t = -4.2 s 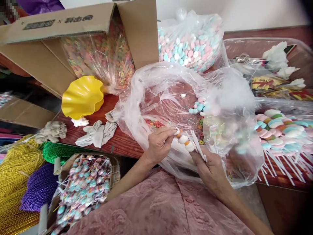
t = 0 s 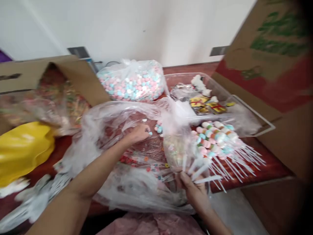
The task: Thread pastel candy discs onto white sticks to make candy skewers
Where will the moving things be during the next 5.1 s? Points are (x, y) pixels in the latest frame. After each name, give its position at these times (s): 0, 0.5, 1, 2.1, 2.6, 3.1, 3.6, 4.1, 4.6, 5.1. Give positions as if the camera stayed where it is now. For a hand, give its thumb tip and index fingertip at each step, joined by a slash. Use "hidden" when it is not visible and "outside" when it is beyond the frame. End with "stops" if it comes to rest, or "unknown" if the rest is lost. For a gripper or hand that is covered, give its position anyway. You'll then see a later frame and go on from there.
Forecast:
bunch of white sticks: hidden (175, 177) (170, 178) (176, 178) (154, 175) (151, 177) (155, 183) (157, 182) (162, 170) (197, 165)
blue candy disc: hidden (146, 132) (151, 142) (148, 144) (117, 171) (119, 168) (126, 171) (131, 175) (150, 175) (185, 163)
white skewer stick: hidden hidden hidden hidden hidden hidden hidden (148, 179) (150, 168) (185, 160)
left hand: (149, 135)/(150, 135) (143, 128)/(142, 129) (151, 144)/(150, 144) (149, 146)/(152, 139) (122, 175)/(122, 162) (119, 169)/(124, 158) (133, 174)/(129, 167) (136, 178)/(133, 174) (145, 187)/(148, 178) (155, 159)/(155, 163)

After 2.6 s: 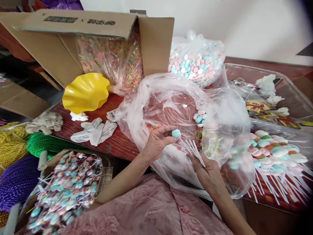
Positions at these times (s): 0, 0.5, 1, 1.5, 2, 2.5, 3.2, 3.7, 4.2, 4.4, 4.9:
bunch of white sticks: (196, 153) (191, 154) (195, 160) (197, 160) (203, 153) (240, 166) (222, 164) (194, 159) (202, 173) (203, 171) (199, 177)
blue candy disc: (176, 134) (171, 133) (177, 138) (184, 143) (193, 152) (225, 158) (209, 157) (187, 153) (190, 165) (192, 166) (189, 170)
white skewer stick: hidden hidden hidden (187, 155) (189, 147) (225, 155) (206, 152) (185, 149) (188, 160) (190, 160) (188, 166)
orange gummy ring: hidden hidden hidden hidden hidden hidden (196, 133) (179, 137) (182, 151) (183, 157) (186, 170)
left hand: (180, 139)/(177, 129) (174, 134)/(172, 127) (181, 143)/(179, 136) (184, 147)/(187, 143) (188, 159)/(194, 152) (194, 142)/(191, 145) (202, 138)/(197, 134) (185, 143)/(182, 137) (183, 156)/(181, 149) (182, 159)/(183, 154) (192, 174)/(191, 170)
right hand: (190, 156)/(190, 166) (187, 158)/(189, 169) (187, 163)/(189, 175) (187, 162)/(183, 169) (191, 156)/(195, 169) (220, 165)/(219, 175) (209, 167)/(208, 178) (193, 164)/(185, 161) (195, 175)/(185, 170) (193, 176)/(186, 169) (191, 180)/(184, 180)

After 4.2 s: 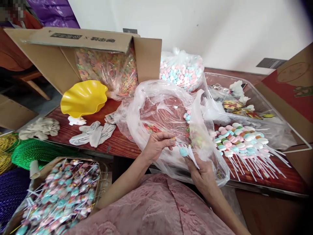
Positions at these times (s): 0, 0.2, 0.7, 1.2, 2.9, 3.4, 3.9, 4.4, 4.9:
bunch of white sticks: (193, 157) (194, 155) (191, 160) (199, 143) (205, 153) (191, 146) (187, 152) (190, 151) (184, 150)
blue candy disc: (183, 152) (185, 152) (183, 156) (190, 143) (194, 149) (183, 143) (182, 147) (184, 147) (180, 142)
white skewer stick: (181, 149) (182, 149) (181, 153) (188, 138) (192, 144) (180, 138) (179, 144) (180, 143) (176, 139)
orange gummy ring: (175, 138) (176, 142) (180, 153) (189, 139) (192, 145) (180, 139) (179, 144) (180, 143) (175, 140)
pale pink candy disc: hidden hidden hidden hidden (185, 119) (170, 127) (171, 132) (175, 135) (173, 129)
left hand: (176, 141)/(175, 138) (176, 142)/(176, 141) (184, 154)/(184, 153) (180, 110)/(178, 112) (185, 119)/(185, 122) (173, 127)/(171, 125) (174, 136)/(173, 129) (173, 137)/(179, 134) (176, 136)/(171, 123)
right hand: (187, 160)/(180, 158) (186, 160)/(180, 157) (185, 163)/(180, 166) (188, 148)/(191, 158) (193, 154)/(194, 163) (186, 150)/(187, 158) (188, 156)/(183, 158) (191, 156)/(183, 154) (186, 153)/(177, 148)

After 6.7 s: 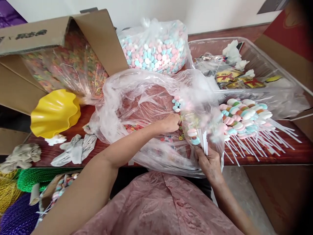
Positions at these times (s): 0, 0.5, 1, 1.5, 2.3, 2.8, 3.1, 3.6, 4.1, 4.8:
bunch of white sticks: (204, 144) (208, 148) (179, 149) (174, 149) (189, 151) (207, 148) (210, 148) (194, 147) (197, 149) hidden
blue candy disc: (196, 141) (197, 144) (173, 146) (168, 145) (178, 148) (191, 143) (195, 143) (182, 144) (185, 145) hidden
white skewer stick: (194, 137) (196, 140) (170, 143) (166, 142) (176, 144) (190, 140) (193, 140) (181, 141) (184, 142) hidden
orange gummy ring: (194, 137) (196, 140) (170, 143) hidden hidden (190, 140) (193, 140) (181, 141) (184, 142) hidden
pale pink candy disc: (192, 133) (194, 135) (167, 139) (162, 139) (176, 143) (188, 136) (192, 136) (178, 138) (182, 139) hidden
red gummy ring: hidden (178, 123) (157, 135) (157, 137) (177, 133) (186, 131) (189, 132) (176, 134) (179, 135) hidden
left hand: (175, 126)/(178, 129) (178, 128)/(180, 123) (160, 140)/(160, 134) (157, 136)/(161, 135) (176, 139)/(179, 140) unknown
right hand: (196, 148)/(191, 145) (196, 151)/(194, 154) (178, 153)/(172, 154) (171, 151)/(169, 155) (178, 153)/(179, 162) (190, 148)/(191, 157) (193, 149)/(192, 153) (182, 150)/(185, 159) (184, 150)/(187, 161) unknown

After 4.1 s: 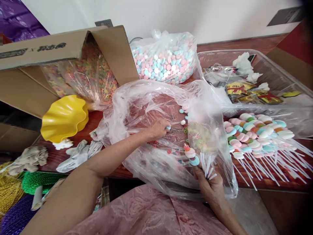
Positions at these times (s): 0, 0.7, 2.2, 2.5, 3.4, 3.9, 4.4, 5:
bunch of white sticks: (207, 166) hidden (183, 169) (179, 167) (172, 162) (179, 166) (169, 168) (174, 168)
blue candy disc: (194, 161) hidden (177, 162) (176, 156) (162, 159) (163, 157) hidden hidden
white skewer stick: (192, 157) hidden (174, 158) (172, 153) (160, 155) (160, 152) (159, 154) (164, 155)
orange gummy ring: (192, 157) hidden (174, 159) (172, 153) (159, 155) (160, 151) hidden hidden
pale pink candy disc: (190, 153) hidden (171, 154) (168, 150) (156, 151) (157, 148) (158, 151) (162, 150)
red gummy ring: (187, 148) hidden (169, 152) (165, 146) hidden hidden hidden hidden
blue candy disc: (168, 128) (169, 130) (164, 145) (158, 143) (151, 145) (154, 140) (154, 143) hidden
left hand: (167, 130)/(167, 133) (168, 132)/(172, 132) (163, 152)/(167, 151) (161, 141)/(161, 139) (147, 131)/(152, 143) (145, 131)/(153, 139) (148, 131)/(155, 144) (157, 135)/(163, 149)

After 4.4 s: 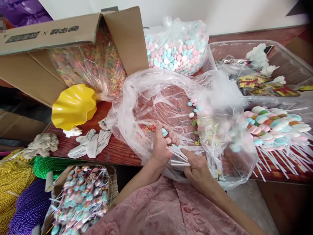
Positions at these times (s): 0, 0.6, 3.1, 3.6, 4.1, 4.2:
bunch of white sticks: (179, 157) (183, 158) (230, 151) (218, 148) (207, 152) (209, 152)
left hand: (159, 120)/(166, 132) (170, 123)/(175, 137) (194, 104)/(195, 103) (178, 114)/(177, 116) (173, 112)/(174, 113) (173, 111)/(174, 113)
right hand: (189, 161)/(177, 150) (190, 163)/(178, 150) (209, 150)/(205, 146) (206, 152)/(201, 148) (194, 150)/(188, 150) (195, 150)/(188, 150)

